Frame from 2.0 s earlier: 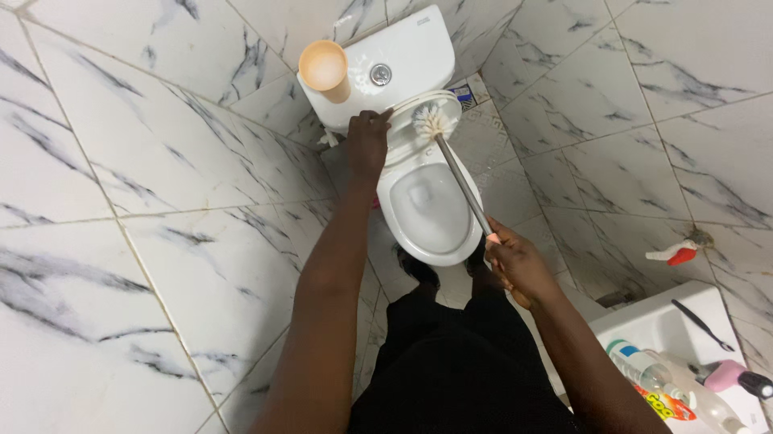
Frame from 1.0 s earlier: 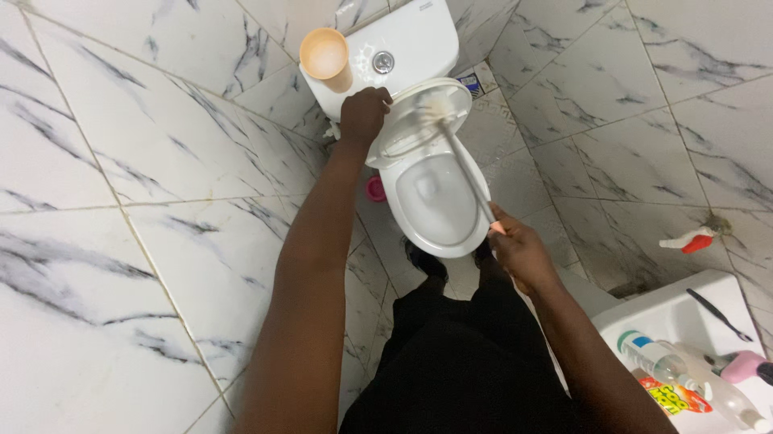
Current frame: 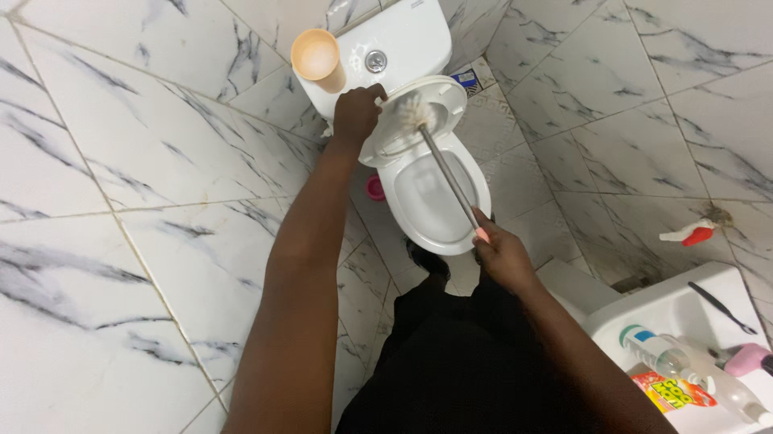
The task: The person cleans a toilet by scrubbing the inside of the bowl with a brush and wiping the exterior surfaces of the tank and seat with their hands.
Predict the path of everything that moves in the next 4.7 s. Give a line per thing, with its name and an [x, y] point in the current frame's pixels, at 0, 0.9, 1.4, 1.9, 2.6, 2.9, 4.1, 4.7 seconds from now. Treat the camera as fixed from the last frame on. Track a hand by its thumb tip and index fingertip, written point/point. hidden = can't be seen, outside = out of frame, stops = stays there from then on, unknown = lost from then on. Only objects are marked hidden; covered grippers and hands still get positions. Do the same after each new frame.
toilet brush with metal handle: [446, 171] [475, 160] [481, 164] [476, 157] [479, 172] [489, 196] [470, 210] [478, 213]
left hand: [379, 108]/[380, 99] [373, 106]/[376, 98] [371, 113]/[376, 101] [363, 119]/[372, 102] [369, 127]/[362, 104] [380, 180]/[379, 175] [420, 231]/[423, 219] [412, 249]/[414, 230]
right hand: [475, 238]/[475, 207] [501, 226]/[506, 196] [500, 216]/[505, 196] [487, 206]/[496, 183] [502, 240]/[505, 208] [511, 254]/[512, 224] [500, 253]/[491, 244] [500, 240]/[493, 233]

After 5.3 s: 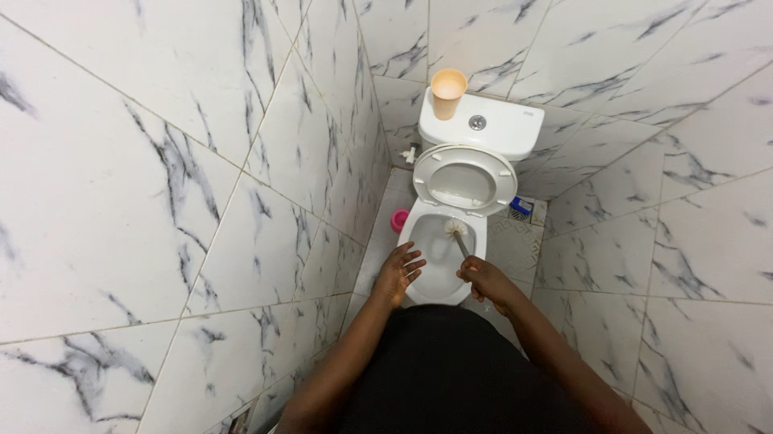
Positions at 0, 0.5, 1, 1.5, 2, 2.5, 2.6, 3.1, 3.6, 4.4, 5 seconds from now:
toilet brush with metal handle: [461, 245] [449, 243] [431, 271] [430, 281] [434, 263] [422, 260] [426, 267] [426, 267] [416, 259] [439, 294] [448, 249]
left hand: [404, 245]/[411, 242] [396, 239]/[406, 238] [387, 257]/[396, 258] [380, 275]/[388, 279] [374, 283]/[382, 285] [377, 287]/[384, 287] [375, 285]/[384, 285] [373, 284]/[382, 283] [376, 284]/[384, 283] stops
right hand: [457, 272]/[462, 277] [443, 266]/[443, 274] [439, 306]/[442, 305] [435, 308]/[439, 306] [442, 290]/[447, 278] [428, 289]/[435, 277] [435, 297]/[439, 287] [437, 290]/[440, 289] [427, 284]/[429, 279] [457, 324]/[459, 314] [440, 272]/[437, 273]

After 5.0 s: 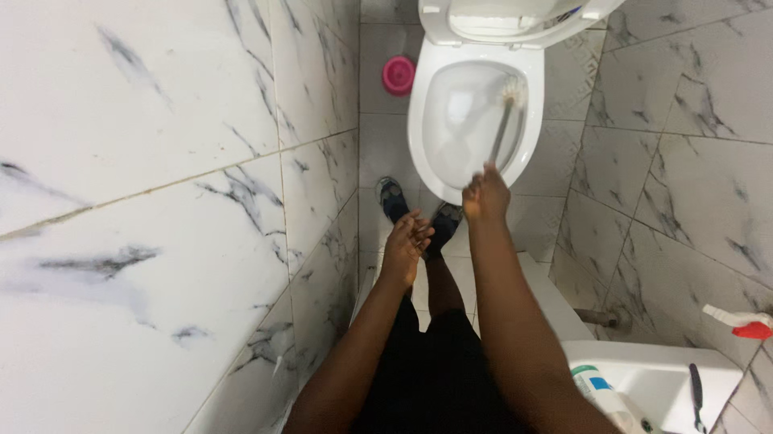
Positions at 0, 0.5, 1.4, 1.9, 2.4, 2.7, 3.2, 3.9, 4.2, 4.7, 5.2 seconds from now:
toilet brush with metal handle: [500, 131] [457, 119] [457, 112] [476, 153] [468, 146] [456, 128] [456, 142] [445, 174] [480, 182] [446, 185] [468, 196]
left hand: [410, 222]/[419, 215] [403, 218]/[412, 212] [394, 209]/[401, 201] [384, 204]/[404, 189] [369, 185]/[391, 162] [373, 187]/[395, 165] [372, 191]/[397, 167] [360, 202]/[394, 178] [352, 207]/[390, 183] [350, 211]/[389, 186] [353, 212]/[400, 189]
right hand: [489, 170]/[485, 170] [458, 159]/[461, 156] [476, 131]/[475, 134] [502, 189]/[503, 177] [484, 178]/[487, 164] [461, 165]/[470, 147] [472, 188]/[478, 174] [458, 205]/[470, 196] [503, 228]/[509, 208] [471, 223]/[472, 208] [489, 237]/[491, 225]

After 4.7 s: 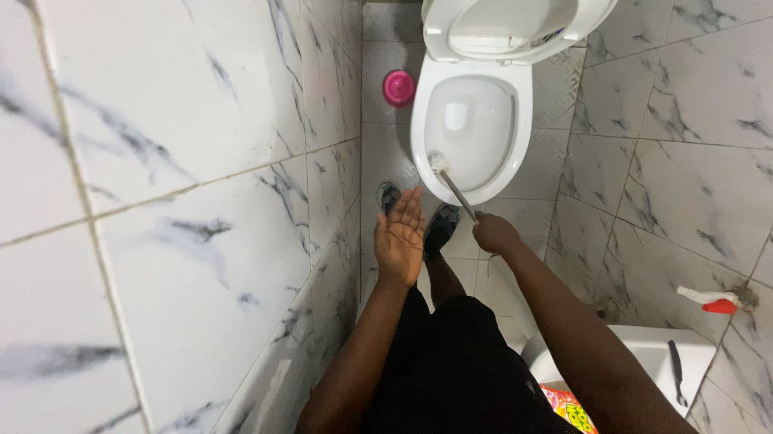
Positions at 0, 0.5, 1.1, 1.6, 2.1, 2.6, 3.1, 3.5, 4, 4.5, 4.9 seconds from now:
toilet brush with metal handle: [455, 190] [476, 200] [509, 233] [521, 247] [517, 228] [525, 165] [530, 166] [512, 141] [464, 128] [460, 124] [464, 117]
left hand: [378, 213]/[410, 191] [385, 213]/[423, 193] [401, 236]/[443, 219] [438, 229]/[478, 213] [459, 136]/[502, 139] [496, 35]/[531, 55] outside/[536, 11] outside/[526, 13] outside outside [322, 101]/[370, 73]
right hand: [480, 224]/[480, 211] [497, 237]/[498, 226] [520, 274]/[522, 261] [532, 286]/[534, 265] [520, 268]/[523, 250] [517, 208]/[525, 193] [515, 205]/[524, 192] [503, 176]/[509, 165] [464, 171]/[467, 153] [468, 166]/[470, 144] [483, 165]/[474, 139]

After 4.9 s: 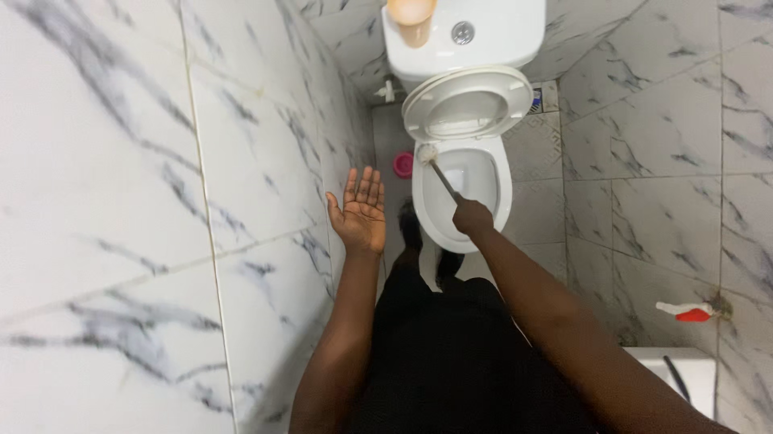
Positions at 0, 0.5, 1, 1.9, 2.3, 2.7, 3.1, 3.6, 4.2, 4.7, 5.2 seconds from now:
toilet brush with metal handle: [442, 177] [432, 199] [445, 198] [481, 259] [486, 248] [498, 216] [513, 196] [546, 176] [511, 143] [503, 132] [530, 179]
white toilet seat: [466, 106] [466, 106] [466, 106] [466, 106] [466, 106] [466, 106] [466, 106] [466, 106] [466, 106] [461, 99] [468, 132]
left hand: [328, 194]/[358, 169] [330, 231]/[357, 205] [331, 231]/[358, 206] [348, 235]/[377, 214] [345, 236]/[373, 211] [365, 224]/[393, 205] [409, 203]/[428, 191] [441, 149]/[442, 142] [462, 116]/[446, 100] [458, 114]/[440, 71] [463, 159]/[451, 140]
right hand: [464, 211]/[455, 192] [468, 222]/[451, 208] [473, 226]/[465, 207] [515, 296]/[503, 275] [505, 289]/[510, 267] [505, 259]/[507, 234] [527, 231]/[519, 219] [551, 198]/[549, 200] [507, 158]/[507, 162] [500, 144]/[501, 147] [528, 177]/[529, 185]

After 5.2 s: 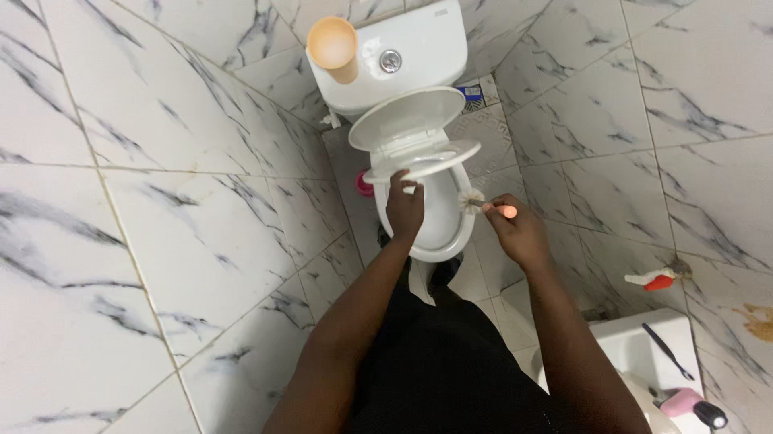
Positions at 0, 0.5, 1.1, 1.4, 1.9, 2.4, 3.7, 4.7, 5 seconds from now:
toilet brush with metal handle: [487, 206] [536, 213] [491, 228] [482, 233] [466, 238] [447, 208] [446, 161] stops
white toilet seat: [422, 162] [433, 200] [433, 207] stops
left hand: [422, 187]/[407, 171] [443, 249]/[433, 245] [437, 257]/[437, 258] [425, 255]/[428, 261] [419, 251]/[417, 249] [384, 192]/[385, 184] [396, 124]/[385, 103] [409, 124]/[389, 110] [409, 122]/[391, 113]
right hand: [484, 206]/[488, 211] [539, 234]/[538, 243] [516, 261]/[506, 265] [514, 262]/[499, 267] [505, 283]/[495, 265] [470, 246]/[466, 246] [467, 211]/[460, 199] [464, 219]/[465, 198] [457, 217]/[460, 196]

